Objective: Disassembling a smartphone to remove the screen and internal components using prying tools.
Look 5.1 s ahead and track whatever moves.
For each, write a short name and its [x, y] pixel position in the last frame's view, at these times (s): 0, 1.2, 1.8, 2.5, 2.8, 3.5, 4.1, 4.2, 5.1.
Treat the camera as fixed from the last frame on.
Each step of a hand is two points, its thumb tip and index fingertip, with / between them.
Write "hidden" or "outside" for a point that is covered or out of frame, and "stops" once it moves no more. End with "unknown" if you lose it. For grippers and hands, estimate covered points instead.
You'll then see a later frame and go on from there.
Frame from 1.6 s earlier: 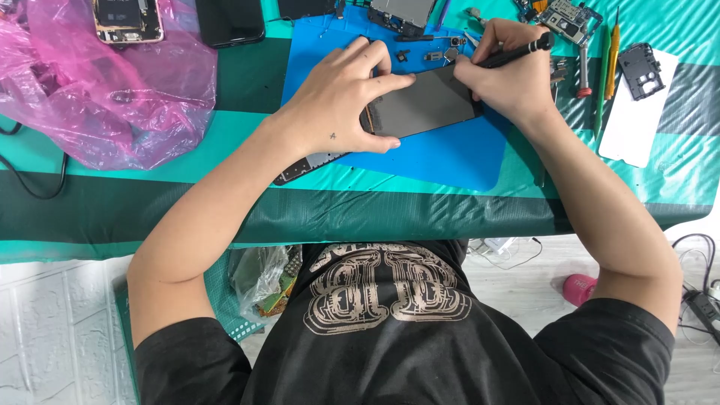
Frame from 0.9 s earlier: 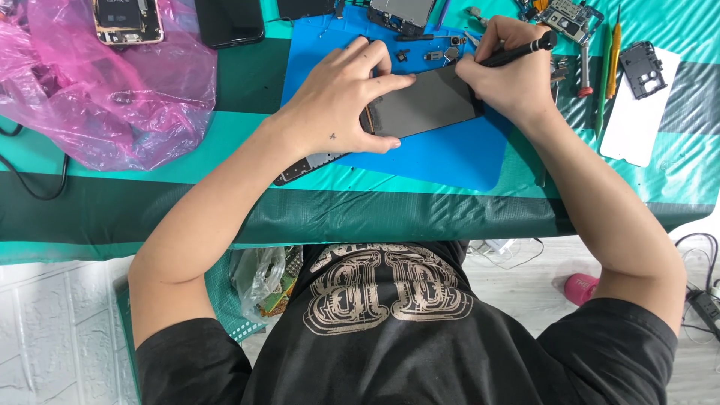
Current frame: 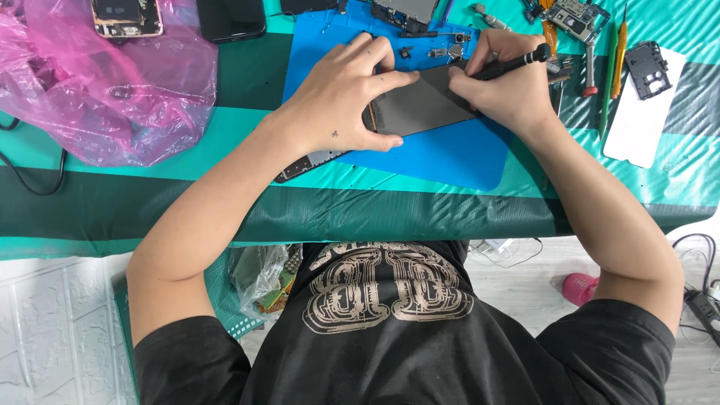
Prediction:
black precision screwdriver: [512, 64] [539, 52] [521, 13] hidden hidden hidden hidden hidden [500, 56]
smartphone screen panel: [425, 100] [427, 100] [434, 96] [435, 77] [436, 69] [434, 66] [428, 62] [422, 57] [355, 98]
black smartphone body: [321, 150] [321, 150] [312, 143] [303, 138] [301, 132] [296, 123] [303, 125] [311, 124] [325, 115]
left hand: [399, 142]/[413, 71] [398, 143]/[412, 72] [395, 149]/[422, 62] [395, 125]/[413, 35] [398, 108]/[416, 30] [392, 96]/[421, 42] [391, 104]/[399, 24] [396, 113]/[399, 27] [406, 147]/[379, 90]
right hand: [448, 66]/[470, 79] [475, 51]/[489, 64] [505, 25]/[542, 43] [532, 24]/[497, 46] [490, 59]/[490, 59] [483, 51]/[498, 61] [528, 83]/[474, 47] [512, 107]/[470, 62] [406, 116]/[409, 89]

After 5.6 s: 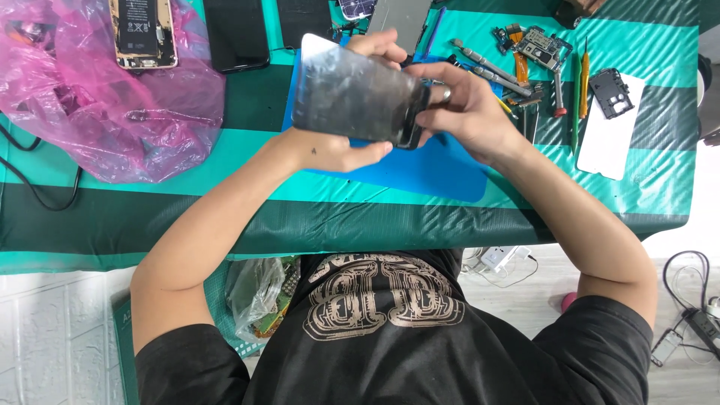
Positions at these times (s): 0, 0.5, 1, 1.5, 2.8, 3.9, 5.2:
smartphone screen panel: [358, 94] [364, 86] [369, 90] [369, 88] [381, 70] [412, 94] [410, 92]
black smartphone body: [366, 113] [381, 87] [392, 78] [394, 80] [403, 107] [380, 108] [375, 109]
left hand: [393, 138]/[392, 38] [394, 122]/[395, 42] [387, 136]/[399, 124] [386, 135]/[401, 130] [396, 126]/[388, 96] [399, 132]/[398, 66] [396, 115]/[398, 69]
right hand: [417, 121]/[408, 74] [430, 96]/[429, 52] [450, 92]/[455, 57] [449, 90]/[452, 52] [449, 86]/[441, 63] [402, 148]/[420, 55] [408, 141]/[418, 56]

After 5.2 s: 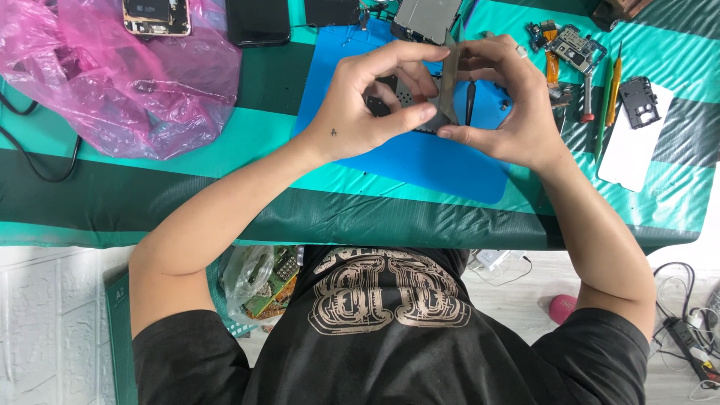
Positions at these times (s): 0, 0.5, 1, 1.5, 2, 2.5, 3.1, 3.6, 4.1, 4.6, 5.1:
smartphone screen panel: [449, 84] [487, 80] [494, 77] [455, 95] [441, 96] [437, 96] [439, 93] [439, 102] [439, 102] [439, 98] [444, 88]
black smartphone body: [409, 99] [423, 109] [423, 110] [412, 107] [405, 101] [404, 100] [404, 97] [408, 99] [407, 106] [408, 106] [412, 101]
left hand: [432, 108]/[441, 58] [436, 117]/[458, 75] [434, 125]/[465, 79] [438, 128]/[438, 85] [428, 102]/[421, 79] [422, 100]/[426, 48] [417, 100]/[431, 63] [422, 107]/[425, 106] [424, 109]/[421, 99] [433, 119]/[427, 99] [446, 130]/[426, 82]
right hand: [439, 136]/[461, 45] [467, 137]/[469, 56] [474, 138]/[465, 53] [454, 139]/[458, 59] [455, 146]/[456, 62] [453, 146]/[454, 58] [446, 146]/[453, 59] [453, 147]/[455, 61] [454, 148]/[455, 62] [452, 144]/[453, 62] [449, 142]/[455, 57]

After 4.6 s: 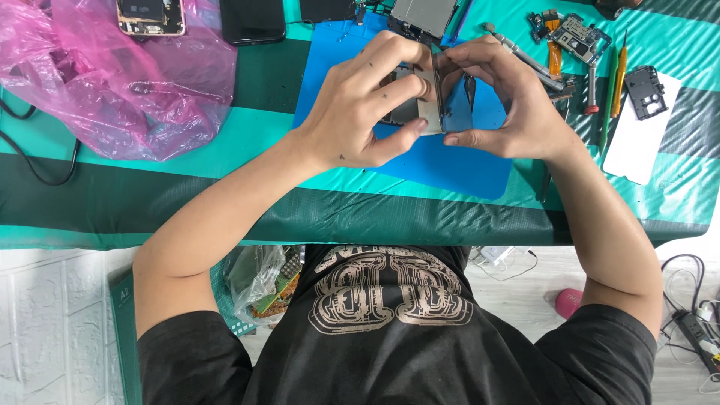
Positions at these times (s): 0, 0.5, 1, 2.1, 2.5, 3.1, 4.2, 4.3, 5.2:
smartphone screen panel: [434, 94] [439, 84] [443, 81] [419, 96] [420, 94] [424, 88] stops
black smartphone body: [403, 104] [407, 98] [408, 95] [419, 105] [421, 100] [425, 93] stops
left hand: [428, 116]/[421, 95] [442, 127]/[421, 78] [438, 122]/[417, 11] [380, 128]/[418, 31] [382, 117]/[412, 47] [395, 117]/[426, 42] [398, 116]/[429, 42] [400, 116]/[430, 42] [402, 113]/[431, 36]
right hand: [449, 141]/[448, 57] [446, 138]/[450, 52] [438, 139]/[449, 48] [438, 140]/[450, 43] [435, 135]/[447, 53] [437, 124]/[457, 46] [436, 126]/[460, 41] stops

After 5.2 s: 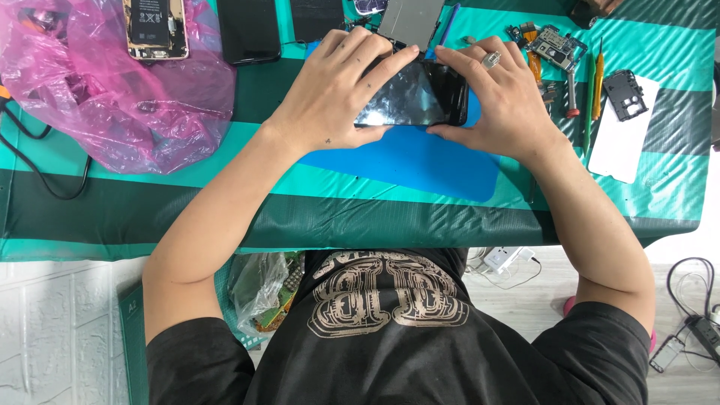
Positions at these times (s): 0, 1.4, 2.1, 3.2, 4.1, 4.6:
smartphone screen panel: [409, 93] [403, 69] [409, 66] [404, 100] [406, 111] [417, 88]
black smartphone body: [409, 98] [409, 110] [409, 110] [404, 107] [406, 115] [417, 91]
left hand: [392, 121]/[413, 49] [403, 91]/[373, 13] [405, 89]/[373, 8] [377, 127]/[396, 57] [373, 142]/[395, 64] [381, 111]/[394, 46]
right hand: [426, 131]/[440, 51] [441, 115]/[434, 52] [436, 119]/[434, 53] [435, 135]/[433, 76] [436, 145]/[427, 86] [444, 130]/[448, 44]

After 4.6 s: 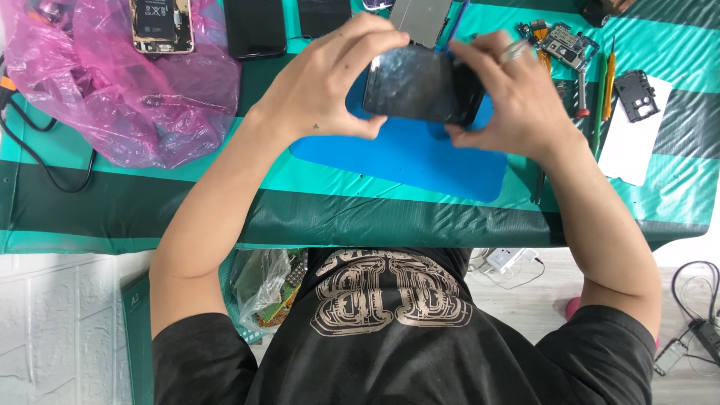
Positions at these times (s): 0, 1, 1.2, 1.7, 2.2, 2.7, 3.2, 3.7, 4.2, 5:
smartphone screen panel: [423, 85] [469, 90] [468, 88] [481, 81] [483, 80] [499, 110] [454, 133] [451, 134] [450, 130] [441, 131]
black smartphone body: [423, 89] [466, 71] [465, 70] [479, 66] [479, 63] [440, 96] [426, 120] [423, 123] [416, 128] [413, 137]
left hand: [385, 109]/[400, 42] [374, 93]/[400, 107] [400, 98]/[403, 113] [395, 85]/[391, 87] [391, 71]/[390, 61] [415, 131]/[429, 68] [419, 131]/[432, 62] [412, 133]/[425, 74] [422, 145]/[423, 81] [422, 153]/[426, 89]
right hand: [449, 128]/[455, 41] [496, 110]/[506, 6] [517, 84]/[494, 6] [531, 60]/[495, 6] [539, 58]/[499, 3] [444, 139]/[487, 42] [429, 171]/[445, 76] [429, 170]/[455, 91] [429, 172]/[454, 94] [427, 189]/[447, 104]

